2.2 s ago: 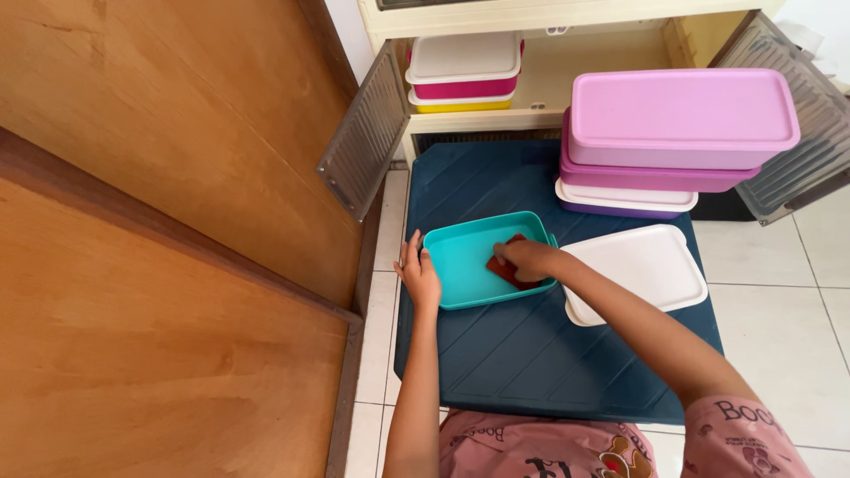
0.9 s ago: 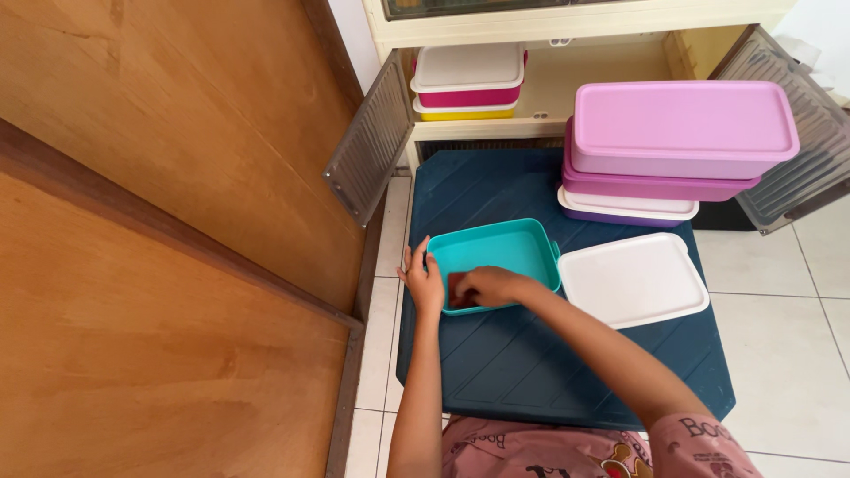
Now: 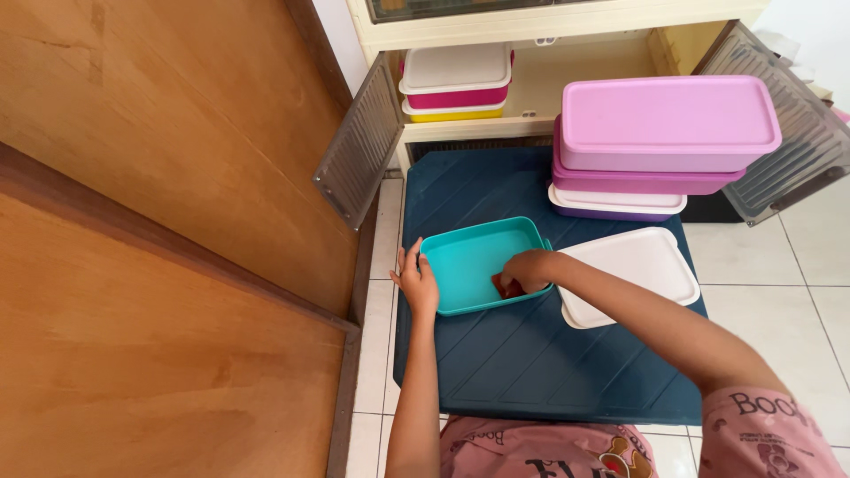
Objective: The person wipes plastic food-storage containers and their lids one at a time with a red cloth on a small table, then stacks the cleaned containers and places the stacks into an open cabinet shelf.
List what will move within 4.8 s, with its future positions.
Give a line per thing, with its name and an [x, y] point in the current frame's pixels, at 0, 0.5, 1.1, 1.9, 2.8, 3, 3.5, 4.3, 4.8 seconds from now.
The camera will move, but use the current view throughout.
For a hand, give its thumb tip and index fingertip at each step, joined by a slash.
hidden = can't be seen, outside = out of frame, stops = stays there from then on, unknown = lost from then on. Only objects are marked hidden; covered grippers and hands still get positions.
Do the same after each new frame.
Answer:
teal plastic food container: [483, 266] [485, 265] [483, 267] [488, 269] [484, 254] [480, 247] stops
red folded cloth: [507, 284] [459, 286] [483, 223] [509, 293] [493, 204] [477, 212] [499, 196] [505, 201] [510, 191]
left hand: [423, 256]/[423, 240] [422, 256]/[422, 240] [420, 257]/[422, 241] [423, 257]/[428, 240] [467, 284]/[440, 238] [463, 279]/[433, 238] [463, 276]/[432, 239] [462, 273]/[433, 234] [458, 262]/[431, 232]
right hand: [524, 291]/[509, 295] [473, 300]/[463, 304] [484, 250]/[483, 246] [515, 312]/[517, 300] [501, 214]/[504, 206] [504, 225]/[483, 202] [515, 226]/[492, 203] [505, 230]/[494, 200] [515, 212]/[515, 182]

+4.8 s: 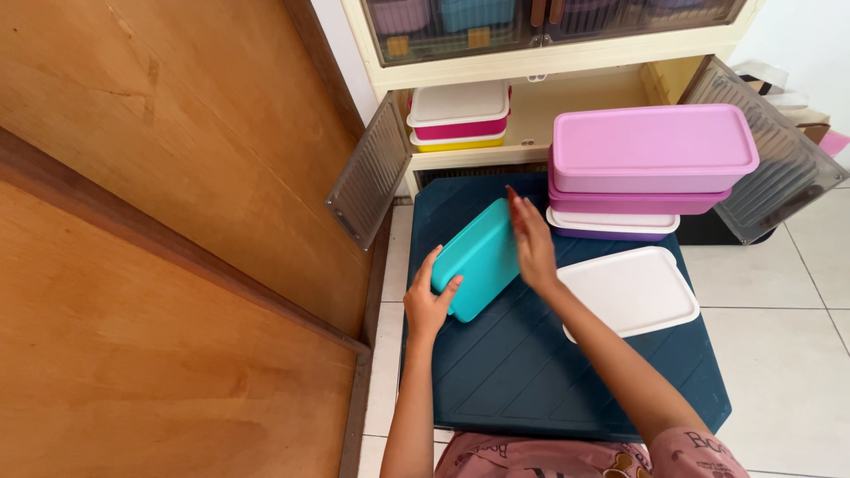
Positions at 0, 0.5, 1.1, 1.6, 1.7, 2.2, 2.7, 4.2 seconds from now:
teal plastic food container: [482, 260] [489, 249] [478, 257] [480, 254] [481, 254] [480, 255] [482, 254] [467, 251]
red folded cloth: [514, 208] [480, 248] [483, 224] [500, 298] [499, 304] [514, 244] [503, 280] [477, 232]
left hand: [464, 274]/[439, 246] [481, 297]/[447, 248] [474, 309]/[433, 255] [478, 314]/[437, 256] [475, 310]/[437, 256] [477, 308]/[436, 256] [475, 309]/[471, 274] [427, 287]/[433, 269]
right hand: [519, 227]/[518, 200] [473, 272]/[463, 244] [479, 247]/[465, 222] [503, 327]/[486, 296] [502, 330]/[485, 301] [516, 268]/[509, 240] [506, 307]/[490, 277] [490, 263]/[472, 232]

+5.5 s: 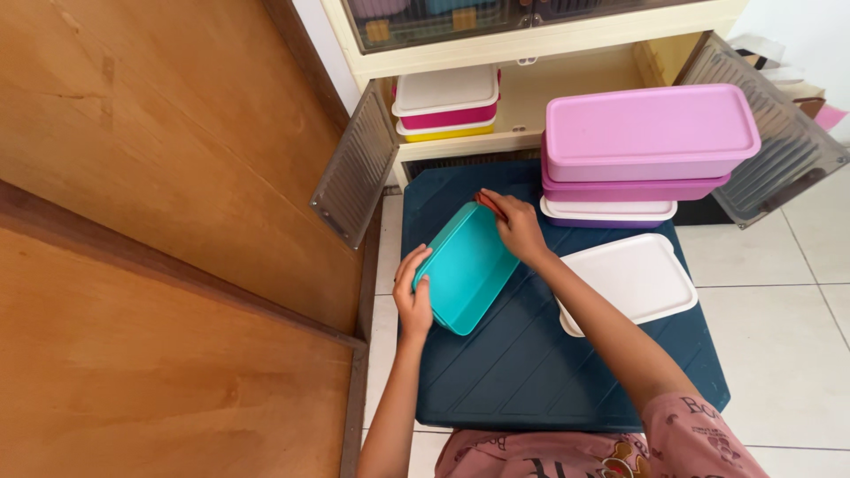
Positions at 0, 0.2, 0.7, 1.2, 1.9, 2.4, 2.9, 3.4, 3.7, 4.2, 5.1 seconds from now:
white rectangular container lid: [622, 283] [622, 283] [622, 283] [622, 283] [618, 287] [621, 286] [621, 282] [619, 285] [621, 282] [619, 284] [640, 255]
red folded cloth: [490, 206] [497, 213] [500, 228] [582, 247] [609, 258] [599, 255] [592, 303] [650, 261] [643, 298] [618, 308] [641, 240]
left hand: [423, 278]/[428, 250] [418, 271]/[432, 249] [416, 259]/[433, 243] [423, 247]/[435, 226] [589, 336]/[558, 274] [590, 339]/[548, 274] [589, 336]/[544, 271] [591, 340]/[544, 272] [592, 341]/[547, 272] [582, 338]/[563, 273] [581, 276]/[592, 251]
right hand: [498, 215]/[484, 189] [510, 225]/[495, 196] [518, 238]/[497, 211] [598, 261]/[580, 230] [606, 276]/[611, 245] [596, 274]/[597, 248] [583, 329]/[575, 296] [637, 282]/[641, 253] [637, 325]/[634, 288] [621, 335]/[606, 304] [643, 255]/[632, 229]

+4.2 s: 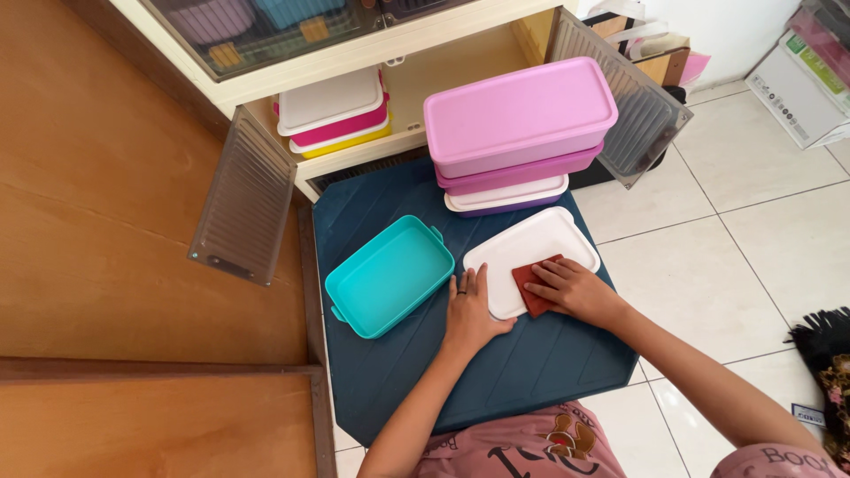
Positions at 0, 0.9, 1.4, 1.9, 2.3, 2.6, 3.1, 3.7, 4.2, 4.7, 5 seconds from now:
white rectangular container lid: [531, 263] [529, 240] [506, 249] [497, 248] [498, 253] [497, 255] [498, 257] [498, 258] [492, 261] [478, 261] [468, 265]
red folded cloth: [539, 284] [533, 222] [473, 250] [485, 263] [518, 221] [494, 273] [518, 229] [460, 283] [531, 224] [550, 230] [546, 243]
left hand: [513, 321]/[481, 262] [486, 270]/[489, 243] [448, 256]/[446, 237] [435, 257]/[432, 248] [435, 256]/[431, 253] [433, 254]/[428, 256] [432, 254]/[430, 258] [430, 252]/[429, 256] [426, 251]/[426, 254] [420, 252]/[421, 247] [414, 255]/[414, 250]
right hand: [547, 309]/[527, 282] [539, 235]/[522, 214] [479, 272]/[461, 249] [484, 287]/[468, 256] [505, 246]/[507, 212] [486, 303]/[479, 264] [504, 250]/[509, 218] [459, 309]/[444, 272] [522, 245]/[527, 212] [547, 251]/[548, 220] [549, 269]/[543, 227]

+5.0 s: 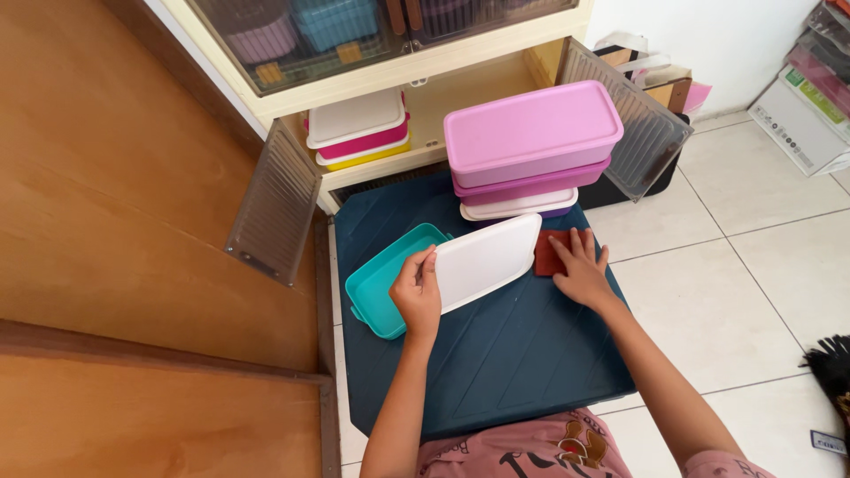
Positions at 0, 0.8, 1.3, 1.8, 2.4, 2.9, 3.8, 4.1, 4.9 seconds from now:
teal plastic food container: [404, 280] [404, 280] [404, 280] [404, 280] [399, 283] [402, 283] [408, 280] [415, 281] [429, 282]
white rectangular container lid: [483, 263] [425, 261] [411, 261] [413, 269] [403, 274] [406, 274] [413, 276] [426, 288] [444, 294]
left hand: [433, 254]/[433, 249] [386, 318]/[376, 293] [373, 309]/[340, 293] [378, 309]/[357, 294] [368, 311]/[348, 295] [370, 308]/[341, 300] [379, 308]/[357, 299] [388, 316]/[350, 290] [398, 309]/[376, 279]
right hand: [559, 278]/[552, 238] [480, 240]/[470, 219] [458, 231]/[457, 214] [454, 237]/[454, 220] [446, 241]/[445, 225] [451, 246]/[453, 227] [462, 272]/[464, 240] [477, 250]/[470, 236] [479, 257]/[467, 225]

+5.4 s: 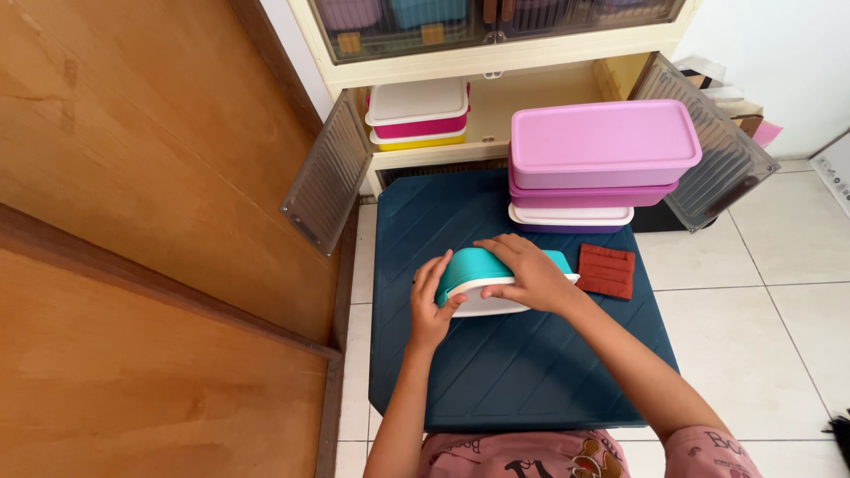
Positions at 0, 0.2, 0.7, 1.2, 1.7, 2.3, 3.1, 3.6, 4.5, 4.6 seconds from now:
teal plastic food container: [502, 275] [503, 275] [503, 276] [470, 265] [456, 261] [457, 261] [423, 168] [421, 135] [417, 91] [416, 90]
white rectangular container lid: [502, 295] [503, 295] [503, 295] [470, 267] [456, 257] [457, 256] [423, 163] [421, 126] [417, 82] [416, 81]
left hand: [470, 296]/[450, 253] [473, 295]/[453, 254] [471, 288]/[452, 256] [415, 254]/[405, 242] [408, 254]/[399, 247] [416, 290]/[396, 281] [413, 218]/[393, 197] [403, 170]/[396, 155] [395, 111]/[392, 101] [394, 109]/[392, 100]
right hand: [478, 299]/[477, 243] [481, 297]/[482, 250] [477, 288]/[479, 248] [522, 259]/[555, 229] [505, 261]/[515, 243] [503, 270]/[512, 255] [467, 181]/[483, 165] [452, 162]/[458, 142] [444, 104]/[449, 90] [444, 102]/[449, 88]

